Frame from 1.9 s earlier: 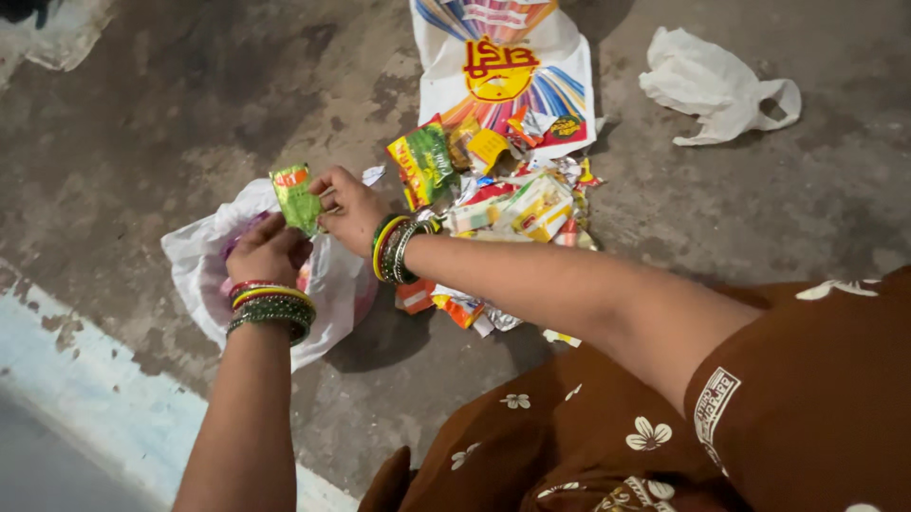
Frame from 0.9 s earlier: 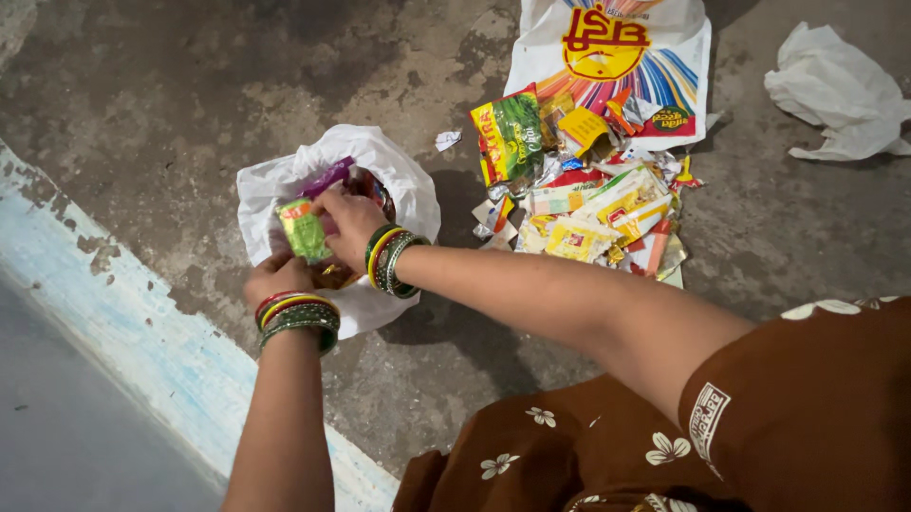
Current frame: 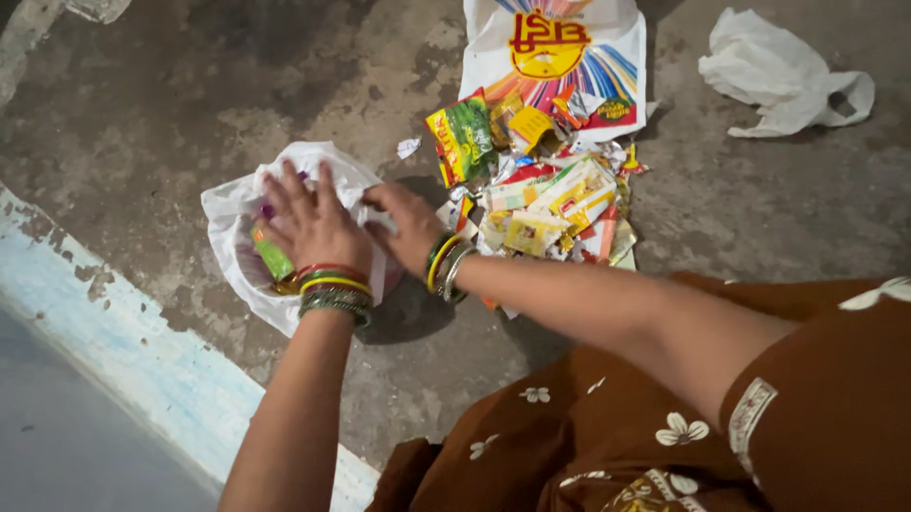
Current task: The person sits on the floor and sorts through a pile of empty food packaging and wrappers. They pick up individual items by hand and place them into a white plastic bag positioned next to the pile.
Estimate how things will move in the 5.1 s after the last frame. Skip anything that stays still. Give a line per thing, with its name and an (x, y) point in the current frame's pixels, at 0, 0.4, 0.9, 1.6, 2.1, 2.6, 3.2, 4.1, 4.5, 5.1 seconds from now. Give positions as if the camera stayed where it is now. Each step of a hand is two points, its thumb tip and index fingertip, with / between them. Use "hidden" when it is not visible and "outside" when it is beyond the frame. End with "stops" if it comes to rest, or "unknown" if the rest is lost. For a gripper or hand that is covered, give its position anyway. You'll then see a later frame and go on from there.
pale yellow wrapper: (530, 233) (530, 233) (530, 233) (532, 222) (500, 173) (465, 199) (449, 164) (314, 238) (308, 260) hidden
left hand: (348, 210)/(322, 163) (408, 200)/(412, 137) (495, 201)/(513, 142) (553, 241)/(521, 214) (490, 185)/(481, 179) (435, 186)/(446, 166) (432, 180)/(434, 160) (295, 215)/(299, 211) (319, 268)/(300, 247) (330, 277)/(313, 240)
right hand: (372, 223)/(368, 196) (489, 163)/(491, 151) (548, 166)/(555, 156) (531, 222)/(539, 220) (504, 180)/(512, 163) (481, 219)/(459, 188) (448, 163)/(452, 158) (323, 221)/(309, 211) (336, 250)/(322, 235) (331, 282)/(336, 267)

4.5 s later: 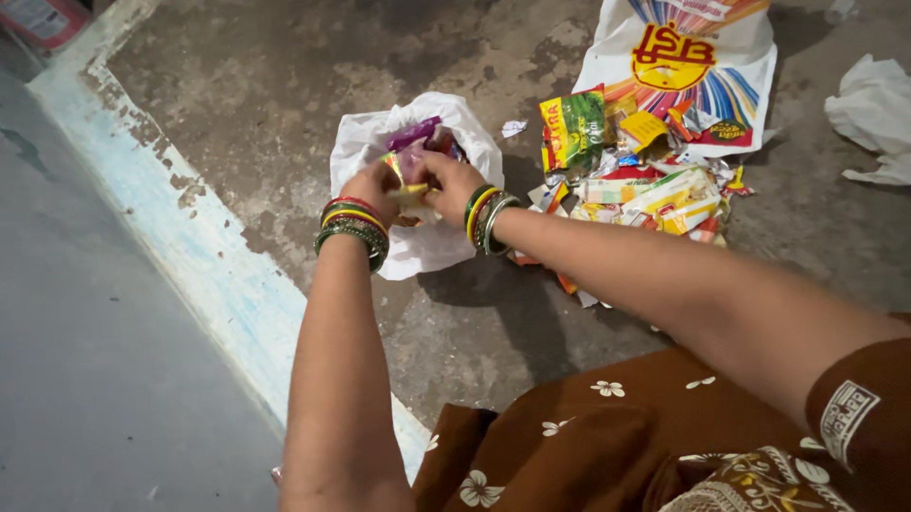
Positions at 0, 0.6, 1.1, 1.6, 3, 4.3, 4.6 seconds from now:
yellow and white wrapper: (692, 215) (692, 215) (692, 215) (692, 215) (692, 215) (622, 191) (603, 180)
left hand: (407, 211)/(394, 188) (412, 224)/(403, 188) (429, 216)/(417, 193) (416, 207)/(410, 198) (576, 255)/(566, 215) (591, 219)/(572, 208) (566, 197)/(563, 193)
right hand: (428, 197)/(421, 179) (413, 227)/(417, 218) (437, 253)/(448, 238) (442, 246)/(428, 208) (584, 239)/(598, 199) (618, 181)/(618, 187) (588, 189)/(579, 199)

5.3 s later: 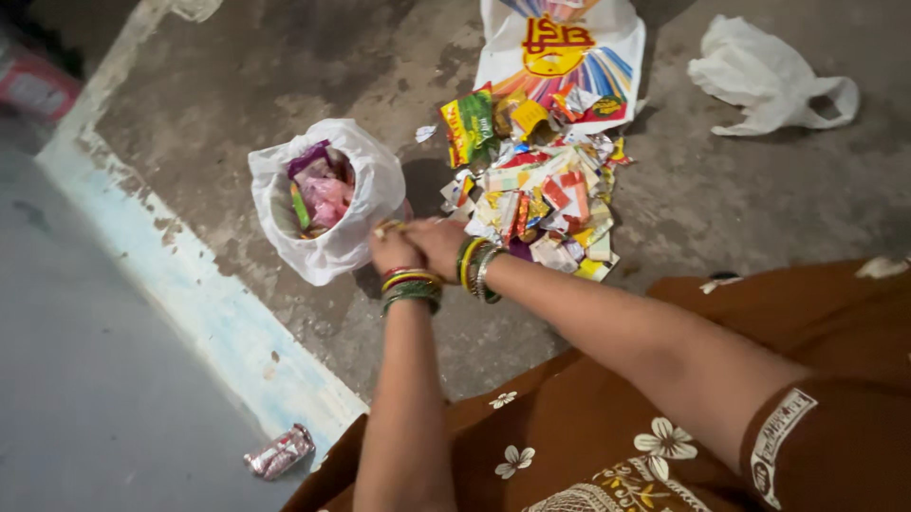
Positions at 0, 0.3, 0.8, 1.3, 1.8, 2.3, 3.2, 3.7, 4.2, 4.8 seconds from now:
yellow and white wrapper: (390, 228) (353, 248) (278, 241) hidden hidden hidden hidden hidden hidden hidden
left hand: (393, 225)/(390, 214) (344, 230)/(362, 224) (274, 236)/(305, 214) (264, 218)/(295, 205) (285, 211)/(290, 204) (286, 214)/(305, 221) (395, 163)/(377, 149) (462, 188)/(440, 179) (479, 230)/(457, 223) (506, 237)/(490, 232)
right hand: (414, 261)/(399, 234) (371, 257)/(370, 245) (315, 247)/(317, 235) (304, 217)/(299, 211) (331, 228)/(335, 223) (316, 222)/(317, 210) (459, 183)/(453, 131) (493, 195)/(499, 160) (484, 237)/(488, 211) (510, 244)/(511, 225)

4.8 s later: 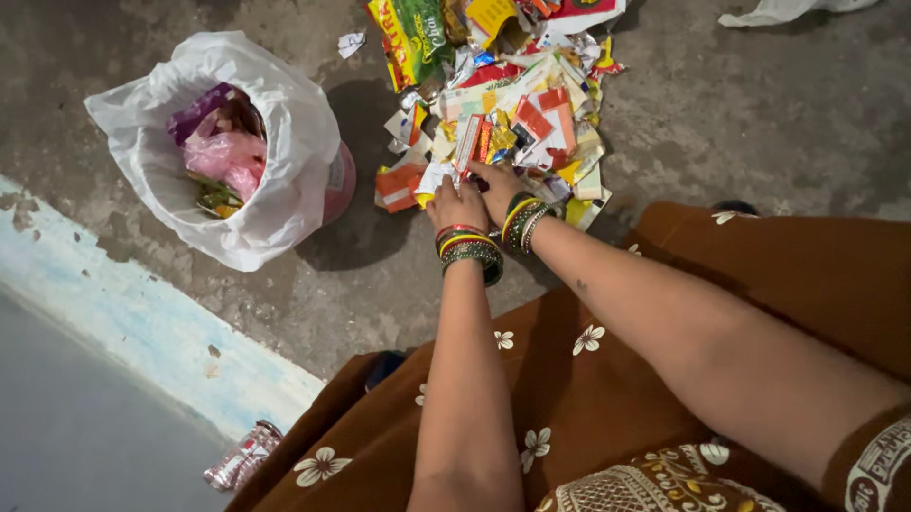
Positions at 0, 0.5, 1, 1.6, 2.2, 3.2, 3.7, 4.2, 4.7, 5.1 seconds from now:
red-orange wrapper with white strip: (474, 142) (474, 142) (491, 140) (451, 80) (393, 60) (180, 147) (189, 153) (204, 163) (211, 164) (216, 165)
left hand: (466, 182)/(446, 175) (474, 170)/(455, 154) (476, 168)/(464, 156) (419, 122)/(412, 103) (393, 100)/(379, 79) (217, 197)/(196, 184) (192, 206)/(185, 188) (207, 178)/(201, 158) (220, 172)/(216, 156) (193, 180)/(200, 161)
right hand: (472, 190)/(470, 165) (488, 189)/(487, 179) (495, 172)/(496, 147) (448, 121)/(469, 73) (400, 94)/(413, 27) (231, 154)/(241, 138) (236, 167)/(247, 148) (230, 175)/(223, 138) (273, 174)/(287, 168) (245, 182)/(258, 166)

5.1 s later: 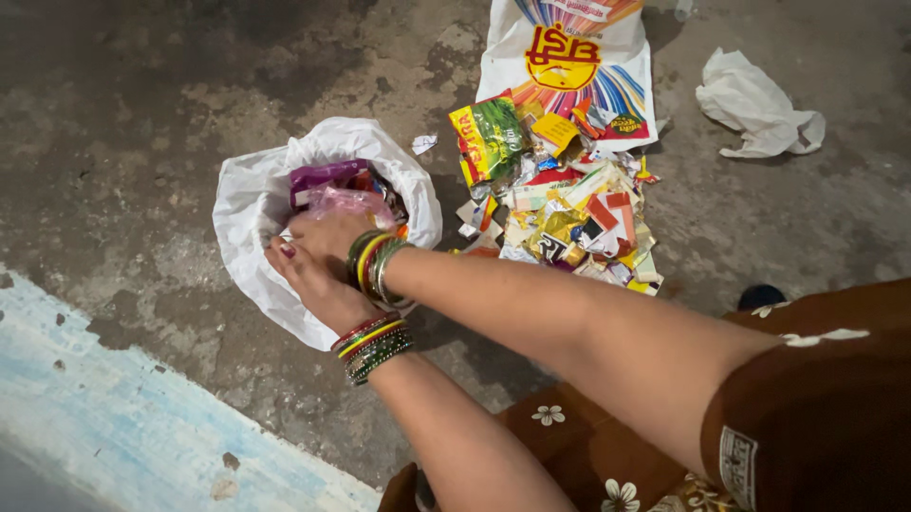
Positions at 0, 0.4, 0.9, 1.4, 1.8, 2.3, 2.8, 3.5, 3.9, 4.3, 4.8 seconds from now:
red-orange wrapper with white strip: (289, 236) (310, 243) (279, 260) stops
gold foil wrapper: (562, 226) (562, 226) (562, 226) (562, 226) (562, 226) (562, 226) (562, 226) (557, 227) (557, 196) (543, 205) (554, 215)
left hand: (286, 247)/(273, 231) (282, 253)/(273, 234) (277, 260)/(257, 247) (421, 188)/(378, 185) (531, 193)/(478, 168) (529, 266)/(498, 239) (522, 262)/(499, 247) (522, 258)/(498, 245) (484, 221)/(462, 211) (457, 232)/(452, 218) (445, 231)/(421, 222)
right hand: (302, 258)/(309, 243) (331, 272)/(328, 258) (382, 290)/(353, 258) (492, 275)/(490, 217) (546, 230)/(555, 181) (505, 267)/(516, 232) (498, 264)/(514, 235) (517, 258)/(519, 251) (504, 222)/(508, 217) (488, 229)/(493, 208) (503, 225)/(502, 210)

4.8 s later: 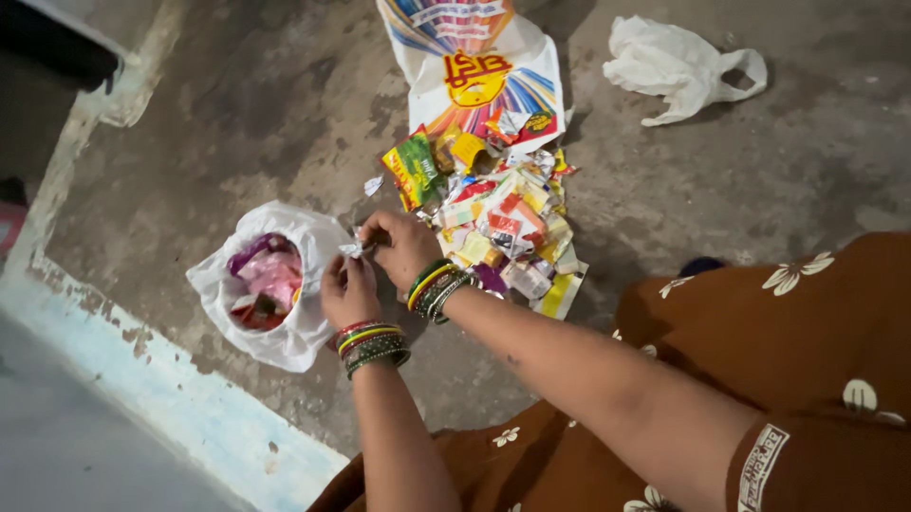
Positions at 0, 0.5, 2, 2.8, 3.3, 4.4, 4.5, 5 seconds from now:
gold foil wrapper: (359, 246) (312, 278) (235, 326) hidden hidden hidden hidden hidden
left hand: (354, 259)/(343, 254) (338, 267)/(324, 254) (222, 345)/(238, 328) (218, 349)/(237, 322) (215, 353)/(236, 321) (240, 294)/(219, 283) (234, 289)/(204, 284) (288, 266)/(245, 260)
right hand: (371, 250)/(367, 238) (348, 273)/(349, 247) (279, 309)/(286, 305) (298, 312)/(306, 305) (274, 305)/(243, 291) (338, 320)/(299, 290) (339, 323)/(301, 289) (383, 283)/(370, 234)

